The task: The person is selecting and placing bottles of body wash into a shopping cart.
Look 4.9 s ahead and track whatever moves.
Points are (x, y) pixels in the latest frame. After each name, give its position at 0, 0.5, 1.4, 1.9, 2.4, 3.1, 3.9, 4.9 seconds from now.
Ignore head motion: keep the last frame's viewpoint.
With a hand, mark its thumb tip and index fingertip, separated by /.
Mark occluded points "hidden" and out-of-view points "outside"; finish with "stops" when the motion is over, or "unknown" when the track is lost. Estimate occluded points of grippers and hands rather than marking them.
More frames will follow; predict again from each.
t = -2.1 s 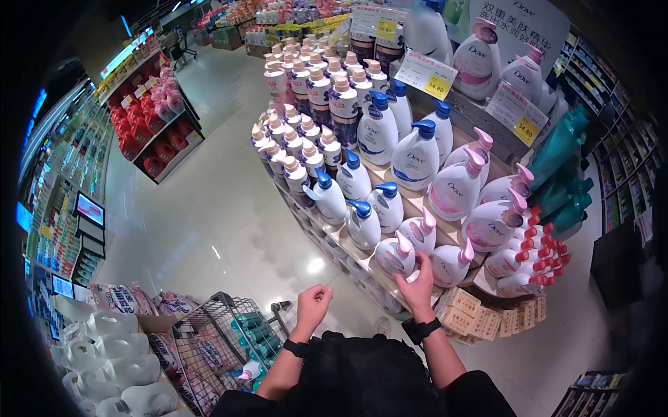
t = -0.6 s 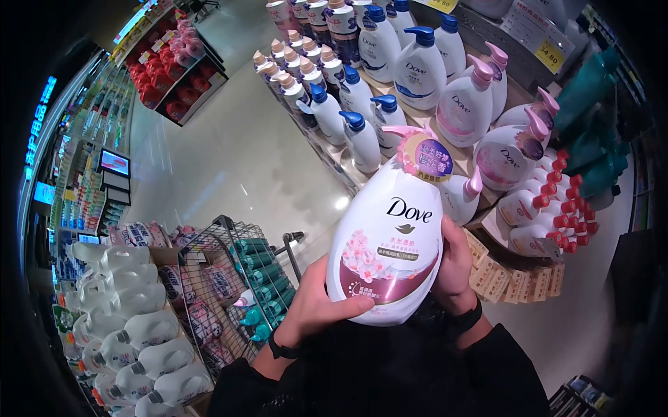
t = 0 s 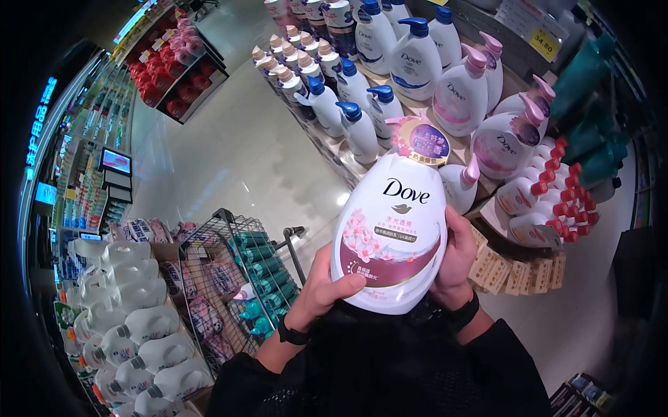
white Dove body wash bottle with pink pump: (391, 227) (391, 228) (368, 246) (372, 244) (370, 245) (313, 259) (209, 311) (278, 293)
left hand: (364, 278)/(371, 232) (350, 242)/(400, 274) (348, 287)/(352, 246) (333, 272)/(352, 241) (331, 272)/(351, 243) (322, 298)/(316, 260) (251, 299)/(227, 313) (305, 304)/(310, 308)
right hand: (456, 203)/(421, 186) (453, 213)/(392, 177) (407, 197)/(376, 203) (411, 195)/(384, 201) (406, 197)/(379, 203) (318, 230)/(319, 220) (190, 316)/(188, 299) (287, 293)/(281, 293)

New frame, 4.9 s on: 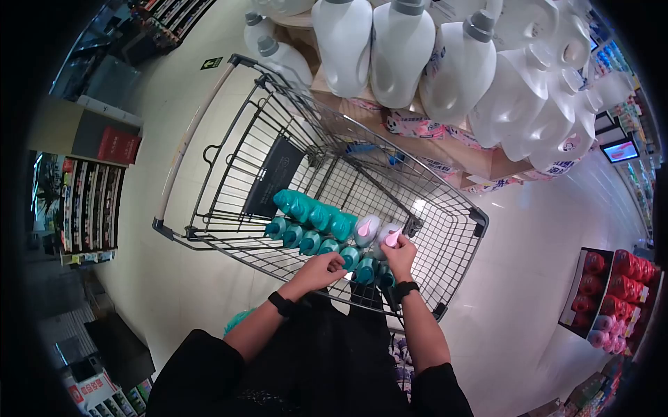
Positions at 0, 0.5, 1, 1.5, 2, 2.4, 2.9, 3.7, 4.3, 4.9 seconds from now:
white Dove body wash bottle with pink pump: (390, 235) (389, 241) (395, 242) (434, 232) stops
white Dove body wash bottle with pink pump: (290, 416) (290, 416) (290, 416) (290, 416) (290, 416) (290, 416) outside outside outside outside
left hand: (346, 271)/(342, 263) (339, 276)/(333, 268) (334, 279)/(329, 269) (363, 270)/(364, 258) (403, 314)/(406, 308) (387, 340)/(389, 336) (365, 357)/(369, 354) (296, 396)/(314, 408) outside outside
right hand: (381, 241)/(389, 230) (384, 246)/(400, 242) (391, 240)/(401, 246) (408, 245)/(403, 248) (382, 362)/(373, 355) (309, 404)/(303, 400) outside outside outside outside

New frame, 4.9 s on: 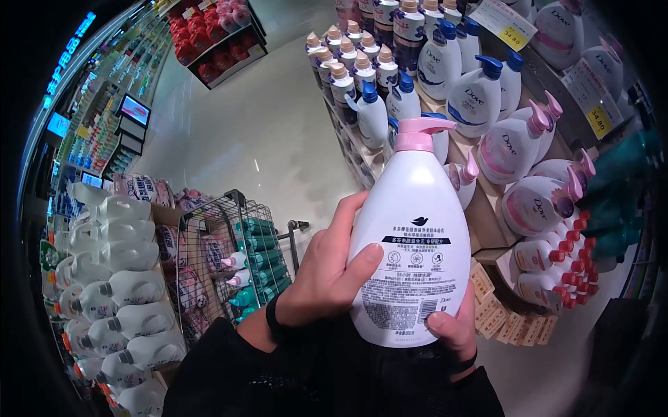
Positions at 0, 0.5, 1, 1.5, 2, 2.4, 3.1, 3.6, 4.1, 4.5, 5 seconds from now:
white Dove body wash bottle with pink pump: (410, 242) (413, 245) (414, 244) (413, 248) (414, 252) (411, 251) (361, 242) (323, 254) (297, 272) (289, 260) (258, 261)
left hand: (378, 246)/(369, 192) (379, 243)/(377, 197) (375, 239)/(380, 199) (372, 236)/(381, 204) unknown
right hand: (429, 314)/(419, 256) (430, 313)/(419, 257) (432, 311)/(422, 258) (434, 312)/(423, 259) (433, 317)/(422, 264) (432, 311)/(423, 264) (339, 296)/(365, 242) (360, 308)/(371, 295) (286, 213)/(251, 194) (284, 190)/(252, 197) (232, 248)/(217, 243)

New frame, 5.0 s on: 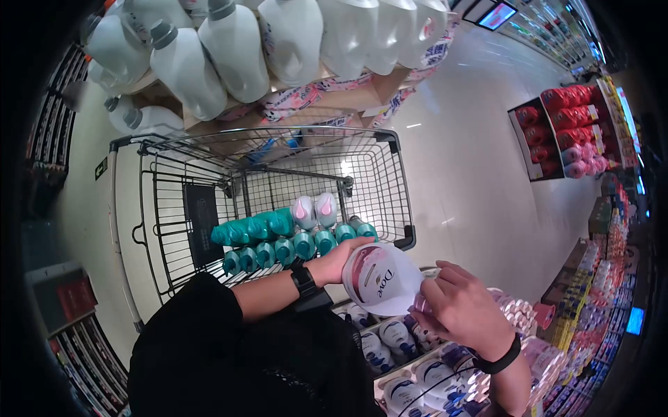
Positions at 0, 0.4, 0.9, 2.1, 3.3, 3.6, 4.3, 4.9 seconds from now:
white Dove body wash bottle with pink pump: (384, 279) (375, 227) (356, 222) (363, 189) hidden hidden hidden hidden
left hand: (367, 232)/(381, 246) (340, 230)/(344, 232) (317, 253)/(321, 259) (374, 247)/(371, 237) (406, 357)/(406, 351) (409, 351)/(406, 347) (397, 370)/(407, 370) (394, 394)/(412, 391)
right hand: (421, 306)/(434, 292) (397, 240)/(392, 233) (364, 223)/(362, 216) (390, 317)/(386, 312) (414, 409)/(418, 413) (416, 403)/(414, 411) (399, 395)/(409, 413) (390, 384)/(397, 395)

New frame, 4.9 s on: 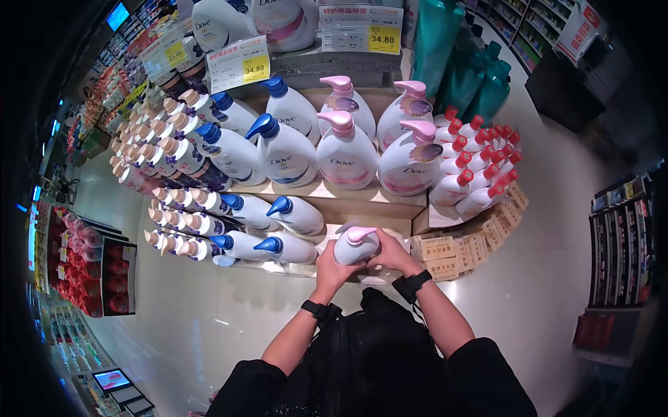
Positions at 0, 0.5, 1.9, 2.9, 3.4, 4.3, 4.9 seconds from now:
white Dove body wash bottle with pink pump: (356, 247) (326, 303) (269, 340) (289, 333) (286, 322) (279, 337) (282, 334)
left hand: (365, 259)/(344, 240) (303, 282)/(308, 274) (268, 364)/(244, 311) (275, 353)/(259, 311) (282, 336)/(271, 300) (242, 324)/(282, 310) (272, 357)/(285, 335)
right hand: (364, 261)/(364, 229) (361, 322)/(347, 291) (319, 350)/(304, 305) (335, 340)/(316, 306) (309, 337)/(312, 303) (294, 310)/(284, 301) (291, 310)/(285, 300)

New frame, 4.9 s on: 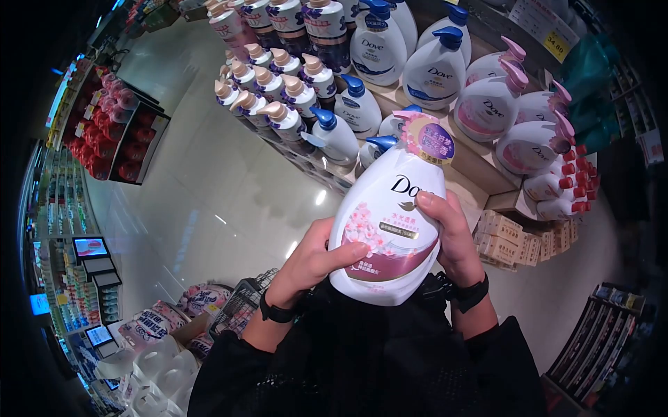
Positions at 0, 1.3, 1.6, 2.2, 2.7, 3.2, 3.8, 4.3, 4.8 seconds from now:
white Dove body wash bottle with pink pump: (390, 219) (347, 313) (328, 350) (307, 351) (280, 345) (301, 301) (296, 312) stops
metal wire shopping cart: (242, 302) (242, 302) (242, 302) (242, 302) (242, 302) (242, 302) (242, 302) (304, 405) (277, 404)
left hand: (366, 243)/(377, 226) (367, 337)/(327, 303) (353, 366)/(321, 335) (339, 347)/(311, 334) (354, 348)/(350, 352) (393, 335)/(392, 339) (392, 340)/(387, 341) (360, 327)/(353, 328) (361, 330)/(358, 332)
right hand: (419, 193)/(397, 185) (344, 321)/(325, 291) (303, 321)/(301, 318) (295, 355)/(284, 335) (275, 335)/(265, 323) (299, 304)/(292, 293) (283, 304)/(286, 298) (334, 315)/(328, 316) (332, 323)/(325, 322)

